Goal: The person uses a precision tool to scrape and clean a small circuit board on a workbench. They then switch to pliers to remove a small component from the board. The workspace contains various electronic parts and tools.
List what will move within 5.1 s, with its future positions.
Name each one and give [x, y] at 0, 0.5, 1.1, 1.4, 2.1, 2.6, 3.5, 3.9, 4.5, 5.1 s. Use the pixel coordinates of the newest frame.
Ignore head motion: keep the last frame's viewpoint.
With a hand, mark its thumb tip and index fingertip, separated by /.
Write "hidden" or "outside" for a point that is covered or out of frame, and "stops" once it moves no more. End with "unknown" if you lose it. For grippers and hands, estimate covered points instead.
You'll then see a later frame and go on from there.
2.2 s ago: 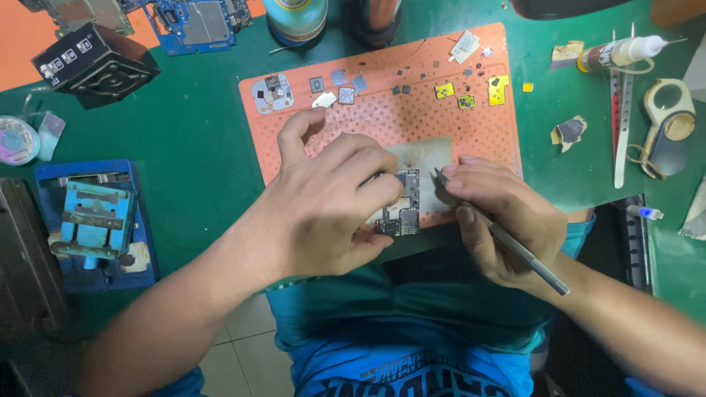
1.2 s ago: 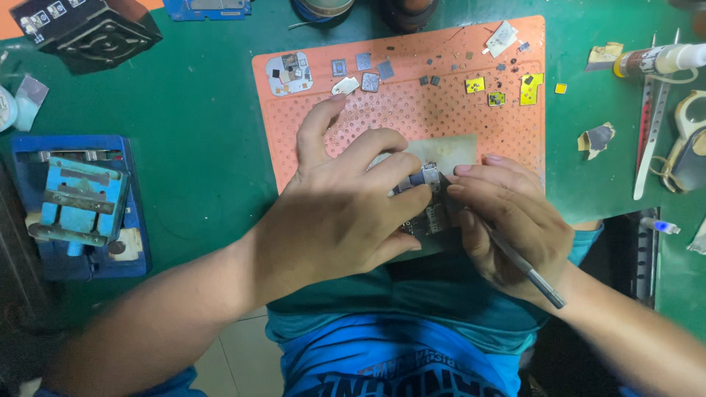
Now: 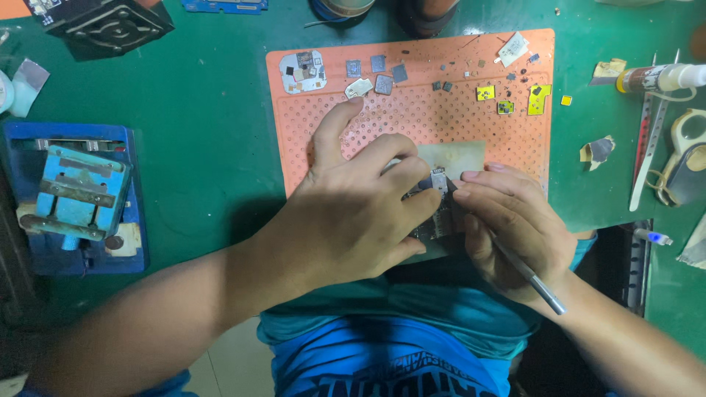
left hand: [415, 236]/[418, 195] [419, 240]/[428, 190] [428, 251]/[427, 196] [417, 207]/[423, 206] [425, 226]/[421, 206] [425, 228]/[422, 208] [429, 239]/[423, 207] [430, 244]/[426, 202] [429, 239]/[426, 207] [428, 234]/[420, 210]
right hand: [473, 227]/[460, 199] [471, 225]/[459, 198] [464, 222]/[455, 196] [464, 214]/[454, 197] [465, 223]/[455, 204] [462, 224]/[454, 206] [467, 224]/[458, 201] [465, 218]/[455, 199] [468, 212]/[455, 198] [464, 223]/[454, 207]

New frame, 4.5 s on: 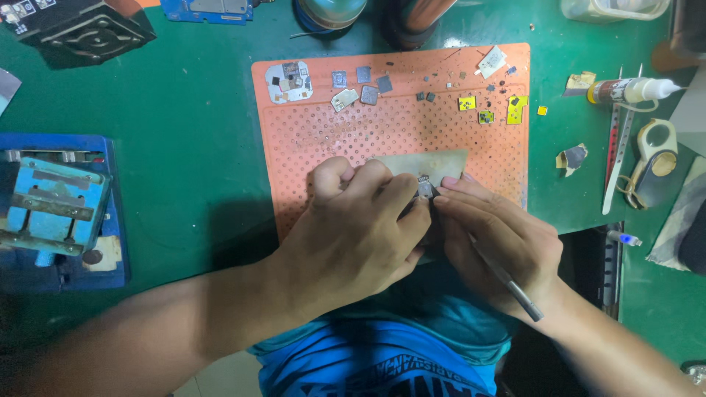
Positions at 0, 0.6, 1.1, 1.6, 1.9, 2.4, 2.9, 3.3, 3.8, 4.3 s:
silver precision knife: [485, 256] [483, 264] [484, 271] [523, 256] [498, 259] [469, 265] [468, 263] [471, 260] [481, 260] [478, 258]
small phone circuit board: [410, 208] [410, 210] [410, 210] [413, 208] [402, 193] [402, 188] stops
left hand: [415, 245]/[413, 213] [415, 240]/[407, 216] [415, 245]/[408, 218] [410, 241]/[407, 204] [364, 216]/[399, 199] [398, 198]/[407, 186] [396, 199]/[391, 200] [404, 207]/[397, 197] [392, 199]/[401, 196] [387, 198]/[401, 192]
right hand: [453, 218]/[440, 204] [449, 229]/[440, 213] [450, 234]/[439, 219] [488, 229]/[471, 203] [463, 233]/[452, 211] [440, 229]/[434, 211] [440, 232]/[433, 211] [443, 234]/[432, 210] stops

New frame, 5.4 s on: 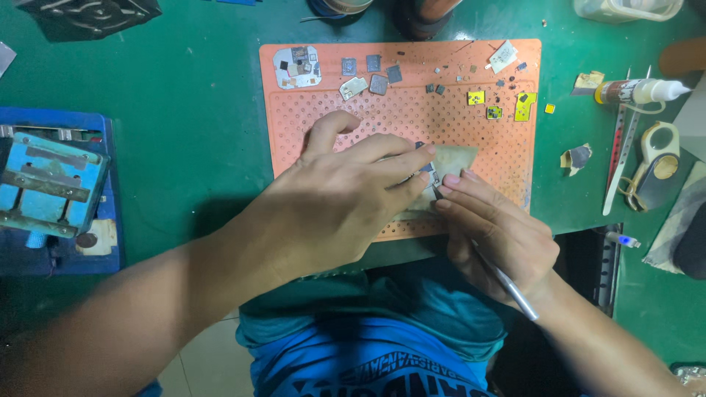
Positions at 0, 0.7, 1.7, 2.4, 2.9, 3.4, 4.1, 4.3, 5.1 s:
silver precision knife: [485, 257] [540, 243] [471, 271] [463, 268] [463, 266] [462, 269] [460, 272] [456, 272] [496, 273]
left hand: [393, 197]/[406, 194] [407, 184]/[421, 181] [390, 190]/[386, 180] [388, 198]/[375, 197] [387, 195]/[376, 196] [398, 191]/[386, 190] [394, 202]/[388, 193] [397, 201]/[387, 195] [406, 201]/[405, 172]
right hand: [453, 234]/[440, 205] [519, 228]/[491, 196] [441, 250]/[434, 225] [433, 247]/[425, 218] [434, 245]/[427, 216] [434, 250]/[426, 215] [433, 247]/[424, 219] [431, 244]/[422, 219] [465, 251]/[455, 225]

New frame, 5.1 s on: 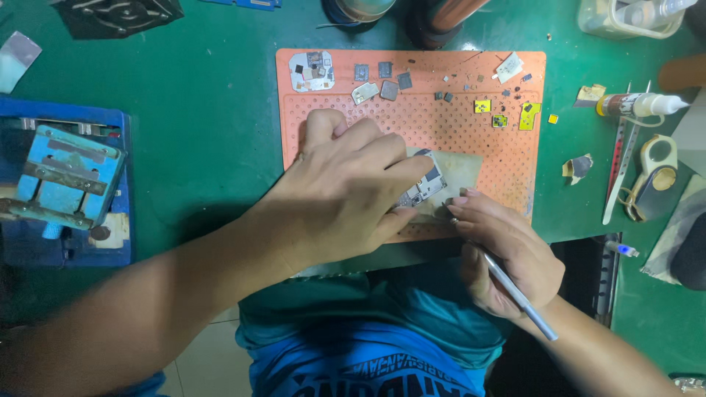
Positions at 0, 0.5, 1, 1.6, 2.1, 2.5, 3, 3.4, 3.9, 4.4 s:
silver precision knife: [500, 275] [499, 261] [497, 247] [497, 248] [496, 249] [490, 250] [496, 251] [518, 246] [500, 250] [494, 248]
small phone circuit board: [416, 183] [415, 194] stops
left hand: [412, 203]/[413, 174] [413, 239]/[415, 179] [418, 243]/[411, 192] [423, 243]/[406, 192] [421, 242]/[404, 193] [423, 239]/[404, 205] [419, 237]/[403, 208] [422, 238]/[414, 194] [422, 231]/[407, 204] [422, 236]/[405, 207]
right hand: [470, 252]/[460, 228] [471, 237]/[459, 212] [470, 225]/[454, 200] [471, 222]/[454, 197] [471, 223]/[452, 199] [466, 223]/[450, 200] [476, 221]/[452, 204] [484, 226]/[476, 196] [470, 224]/[453, 196] [469, 222]/[449, 198]

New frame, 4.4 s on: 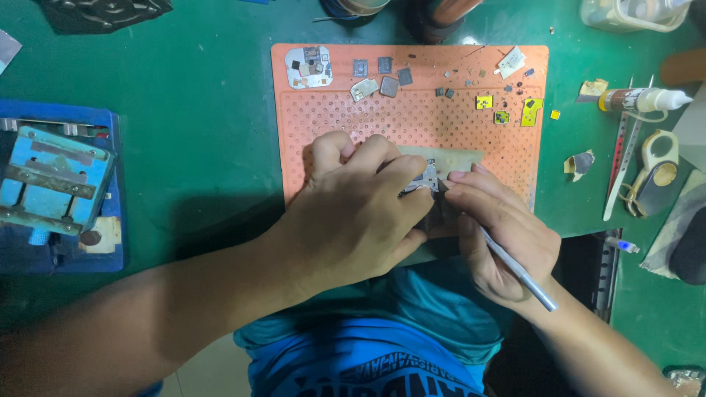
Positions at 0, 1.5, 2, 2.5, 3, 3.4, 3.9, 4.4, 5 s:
silver precision knife: [496, 248] [490, 256] [497, 255] [496, 253] [493, 258] [553, 247] [515, 262] [487, 260] [476, 251]
small phone circuit board: [417, 195] [415, 195] [415, 194] [417, 191] [418, 193] [421, 192] [417, 173] [422, 178] [415, 177]
left hand: [422, 235]/[405, 207] [420, 236]/[406, 211] [424, 236]/[406, 209] [423, 232]/[412, 202] [420, 225]/[414, 203] [408, 220]/[426, 194] [407, 189]/[423, 157] [412, 195]/[442, 158] [389, 156]/[447, 140]
right hand: [471, 221]/[449, 197] [465, 225]/[448, 204] [470, 225]/[450, 205] [469, 227]/[452, 203] [461, 228]/[448, 205] [530, 221]/[497, 199] [479, 243]/[466, 216] [448, 240]/[436, 222] [443, 235]/[432, 215]

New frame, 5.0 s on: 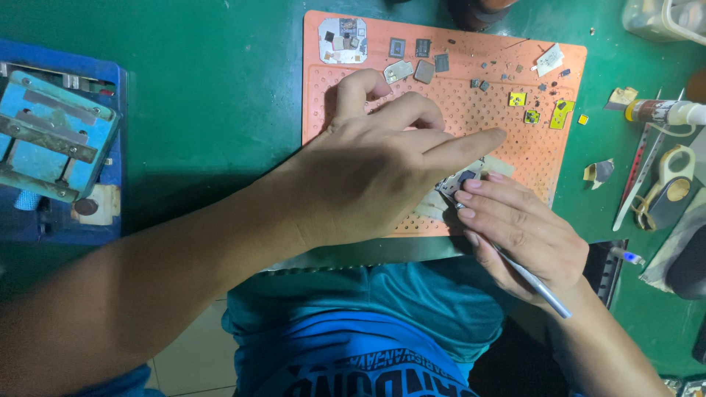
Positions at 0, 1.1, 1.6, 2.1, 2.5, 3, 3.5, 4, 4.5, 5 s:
silver precision knife: [504, 256] [520, 257] [584, 240] [586, 238] [587, 237] [590, 240] [573, 258] [530, 262] stops
small phone circuit board: [452, 175] [456, 174] [469, 176] [468, 173] [471, 175] [467, 198] [465, 201] [456, 199] stops
grey-green square pad: [458, 187] [458, 187] [472, 190] [475, 189] [475, 189] [484, 185] [479, 190] [473, 188] stops
left hand: [425, 150]/[492, 139] [411, 155]/[494, 132] [445, 175]/[521, 130] [423, 152]/[518, 120] [445, 172]/[523, 128] [418, 219]/[534, 152] [426, 230]/[504, 162] [431, 232]/[444, 193] [432, 231]/[441, 193] [433, 232]/[437, 195]
right hand: [469, 237]/[460, 215] [479, 233]/[466, 215] [548, 221]/[539, 204] [548, 218]/[534, 197] [552, 217]/[528, 196] [559, 217]/[532, 197] [529, 228]/[516, 214] [489, 234]/[477, 208] stops

